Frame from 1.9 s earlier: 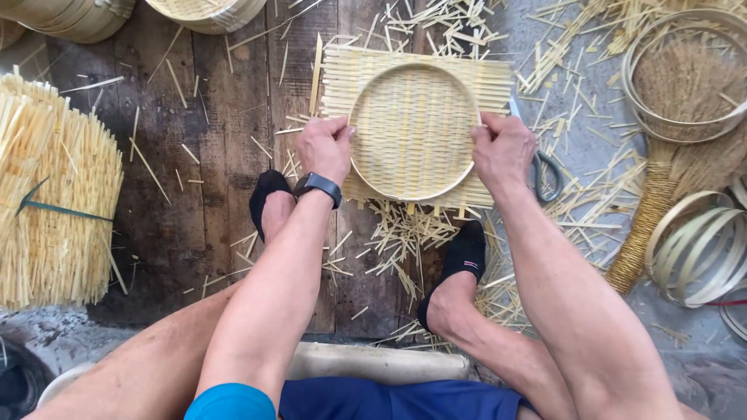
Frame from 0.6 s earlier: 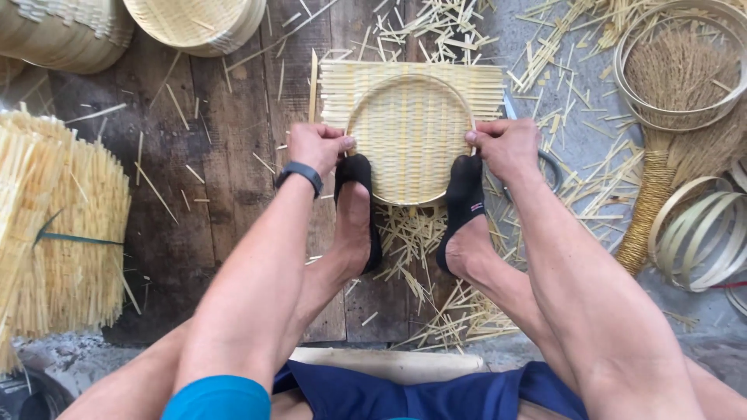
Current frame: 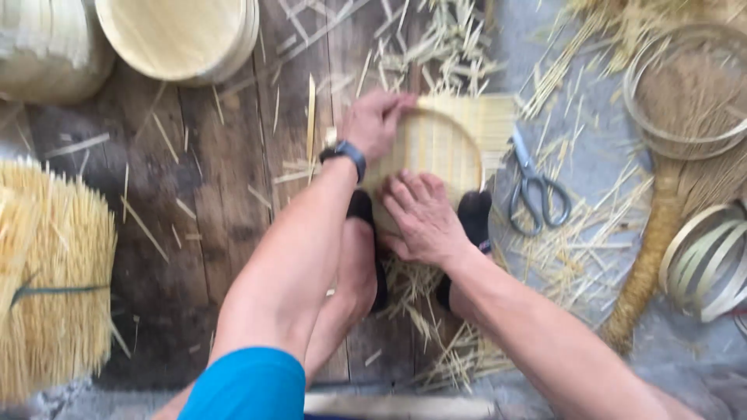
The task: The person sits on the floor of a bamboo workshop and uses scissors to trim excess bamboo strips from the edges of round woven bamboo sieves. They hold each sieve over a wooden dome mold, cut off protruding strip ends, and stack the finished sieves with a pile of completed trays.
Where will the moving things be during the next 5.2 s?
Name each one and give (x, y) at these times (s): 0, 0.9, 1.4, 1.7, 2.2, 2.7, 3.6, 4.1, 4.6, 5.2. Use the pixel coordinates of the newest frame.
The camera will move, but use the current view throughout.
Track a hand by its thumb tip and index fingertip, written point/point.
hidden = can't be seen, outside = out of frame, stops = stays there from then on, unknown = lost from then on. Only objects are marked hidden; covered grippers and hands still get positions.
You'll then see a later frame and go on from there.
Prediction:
woven bamboo mat for a sieve: (430, 152) (416, 149) (418, 196) (417, 203) (419, 186) (414, 195) stops
thin bamboo hoop: (423, 161) (416, 158) (423, 202) (423, 206) (426, 190) (421, 197) stops
large gray scissors: (531, 181) (531, 181) (528, 169) (520, 189) (538, 229) (498, 212) (504, 183) (503, 183) (499, 174) (482, 170)
left hand: (406, 102)/(414, 99) (432, 124)/(419, 87) (423, 279)/(428, 243) (403, 224)/(455, 202) (441, 215)/(440, 162) (439, 217)/(428, 167) (425, 229)/(433, 177) (454, 223)/(424, 166) (430, 244)/(434, 194) (436, 238)/(422, 157)
right hand: (387, 241)/(380, 190) (657, 185)/(652, 187) (519, 213)/(547, 187) (519, 224)/(526, 214) (514, 237)/(531, 252) (485, 231)/(521, 223) (526, 186)/(540, 197) (526, 192)/(536, 194) (506, 182)/(534, 179) (515, 181)/(519, 177)

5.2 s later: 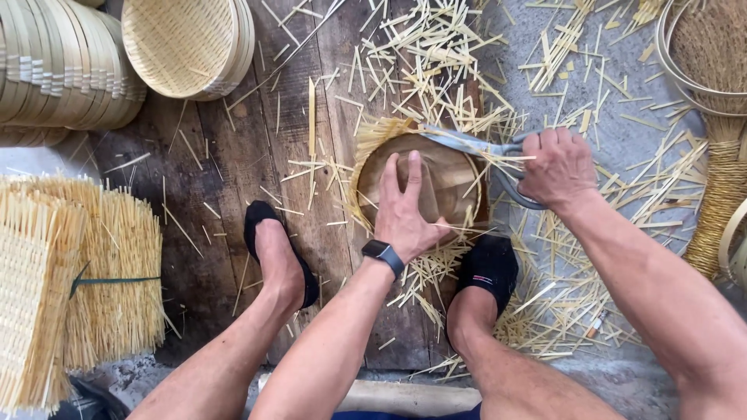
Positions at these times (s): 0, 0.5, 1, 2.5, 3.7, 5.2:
woven bamboo mat for a sieve: (418, 187) (410, 187) (412, 189) (407, 194) (441, 214) (434, 174)
thin bamboo hoop: (418, 188) (411, 189) (412, 190) (407, 195) (441, 213) (434, 175)
round wooden dome mold: (420, 187) (412, 186) (413, 190) (407, 195) (442, 213) (440, 182)
large gray scissors: (496, 150) (503, 153) (505, 159) (487, 157) (560, 115) (560, 115)
left hand: (444, 224)/(413, 146) (432, 214)/(420, 151) (425, 212)/(413, 151) (424, 240)/(434, 211) (432, 150)/(421, 154) (397, 222)/(396, 217)
right hand: (536, 158)/(540, 154) (517, 183)/(555, 153) (532, 166)/(547, 163) (510, 179)/(530, 166) (486, 192)/(494, 193) (484, 195)/(511, 172)

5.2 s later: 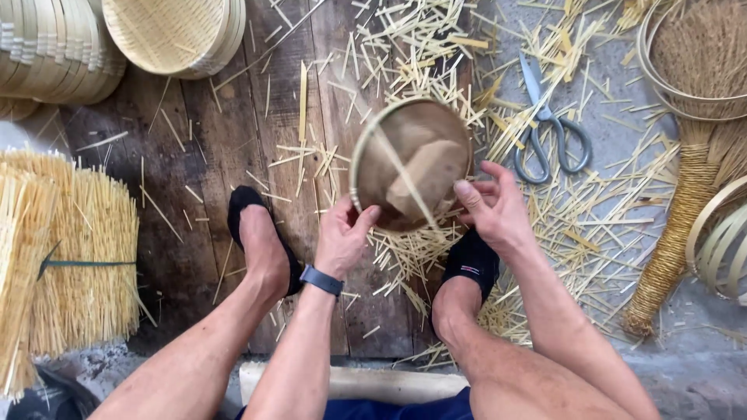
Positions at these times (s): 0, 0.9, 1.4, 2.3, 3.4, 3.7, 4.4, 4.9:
woven bamboo mat for a sieve: (412, 163) (370, 160) (269, 63) (150, 48) stops
thin bamboo hoop: (412, 163) (369, 160) (265, 62) (113, 15) hidden hidden hidden hidden
round wooden dome mold: (418, 167) (498, 188) (462, 199) (412, 201) (287, 236) (287, 236) hidden hidden
woven bamboo mat for a sieve: hidden outside outside outside outside (238, 119) (378, 181) (379, 183)
thin bamboo strip: hidden hidden hidden hidden (471, 126) (441, 177) hidden hidden
left hand: (375, 211)/(374, 207) (326, 206)/(311, 188) (267, 138)/(280, 131) (252, 104)/(244, 86) (217, 229)/(238, 228) (259, 221)/(266, 195) (321, 195)/(316, 187) (335, 190)/(269, 157)
right hand: (460, 186)/(485, 165) (570, 197)/(530, 159) (558, 193)/(531, 167) (527, 189)/(495, 181) (493, 173)/(491, 171) (492, 173)/(447, 173) (439, 189)/(444, 177) (444, 191)/(451, 181)

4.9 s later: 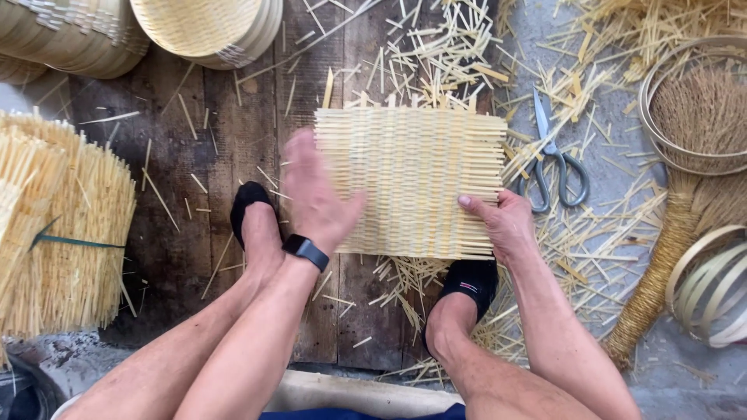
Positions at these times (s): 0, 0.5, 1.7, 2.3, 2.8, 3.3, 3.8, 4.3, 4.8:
woven bamboo mat for a sieve: (410, 183) (410, 188) (415, 178) (415, 178) (415, 178) (415, 178) (415, 178) (425, 176) (431, 153)
thin bamboo hoop: (704, 105) (704, 105) (473, 142) (443, 152) (419, 169) (419, 167) (419, 174) (427, 182) (427, 171)
left hand: (354, 186)/(294, 144) (394, 250)/(425, 204) (343, 123)/(382, 148) (344, 145)/(359, 157) (355, 169)/(353, 156) (360, 171)/(352, 159) (361, 177)/(351, 165) (385, 135)/(380, 123) (418, 114)/(421, 106)
right hand: (462, 200)/(466, 191) (646, 173)/(696, 142) (619, 92)/(567, 140) (549, 121)/(523, 143) (479, 163)/(485, 150) (481, 163)/(488, 151) (479, 166)/(487, 156) (418, 204)/(445, 147) (401, 224)/(395, 179)

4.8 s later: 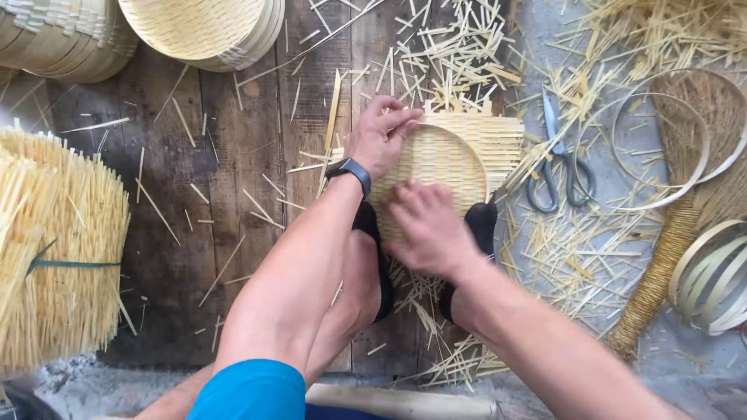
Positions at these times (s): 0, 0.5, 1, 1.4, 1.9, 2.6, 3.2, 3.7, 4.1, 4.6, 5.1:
round wooden dome mold: hidden hidden (436, 135) (416, 189) (442, 178) (426, 187) (427, 189) (429, 195) (432, 194) (424, 192) (423, 189)
large gray scissors: (557, 150) (557, 150) (557, 150) (542, 156) (536, 181) (508, 188) (512, 177) (510, 170) (501, 170) (496, 174) (500, 168)
woven bamboo mat for a sieve: (434, 173) (425, 187) (460, 160) (432, 196) (471, 179) (444, 191) (446, 192) (449, 198) (451, 196) (442, 195) (443, 191)
thin bamboo hoop: (425, 184) (423, 192) (438, 148) (413, 189) (441, 179) (426, 189) (426, 191) (429, 197) (431, 195) (423, 194) (422, 190)
left hand: (417, 125)/(420, 115) (416, 117)/(410, 128) (432, 182)/(447, 177) (439, 204)/(388, 142) (453, 221)/(473, 157) (427, 215)/(437, 158) (413, 218)/(441, 162) (454, 220)/(447, 183) (442, 238)/(449, 196) (442, 221)/(445, 170) (427, 215)/(403, 150)
right hand: (397, 239)/(392, 193) (452, 122)/(443, 132) (637, 221)/(634, 222) (525, 203)/(543, 182) (528, 220)/(540, 205) (501, 217)/(531, 196) (520, 189)/(536, 182) (523, 187)/(534, 177) (508, 189)/(531, 179) (522, 181)/(532, 187) (522, 184)/(530, 181)

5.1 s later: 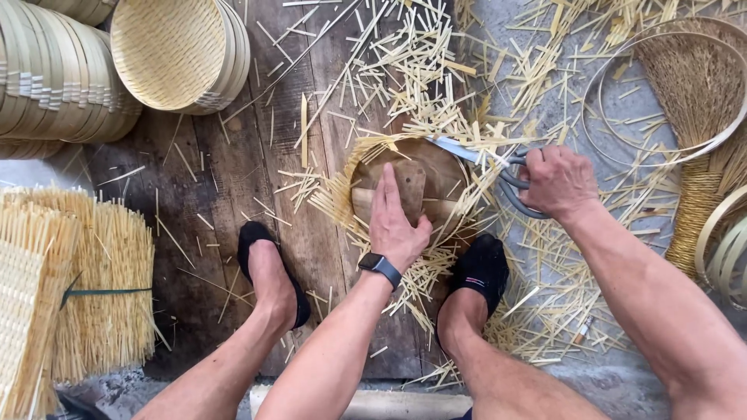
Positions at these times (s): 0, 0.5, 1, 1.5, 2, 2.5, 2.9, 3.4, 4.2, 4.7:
round wooden dome mold: (410, 192) (415, 197) (419, 197) (413, 198) (414, 201) (411, 199) (414, 202) (411, 204) (435, 223) (446, 226)
large gray scissors: (495, 160) (484, 154) (486, 159) (492, 164) (499, 164) (494, 163) (492, 163) (479, 172) (591, 136) (591, 136)
woven bamboo mat for a sieve: (407, 192) (413, 195) (417, 196) (413, 197) (414, 201) (411, 199) (414, 202) (411, 204) (435, 222) (446, 225)
thin bamboo hoop: (410, 194) (415, 197) (419, 197) (413, 198) (414, 201) (411, 199) (414, 202) (411, 204) (435, 222) (446, 225)
left hand: (421, 216)/(382, 161) (422, 220)/(417, 160) (408, 225)/(433, 173) (429, 236)/(426, 193) (441, 234)/(437, 219) (440, 222)/(406, 161) (423, 232)/(434, 170) (420, 232)/(435, 177) (427, 154)/(417, 161) (453, 167)/(443, 164)
right hand: (528, 171)/(538, 167) (496, 178)/(529, 159) (509, 173)/(529, 159) (530, 171)/(540, 172) (531, 177)/(543, 171) (512, 182)/(536, 169) (524, 187)/(539, 166) (509, 185)/(528, 172) (484, 204)/(493, 193) (493, 206)/(499, 204)

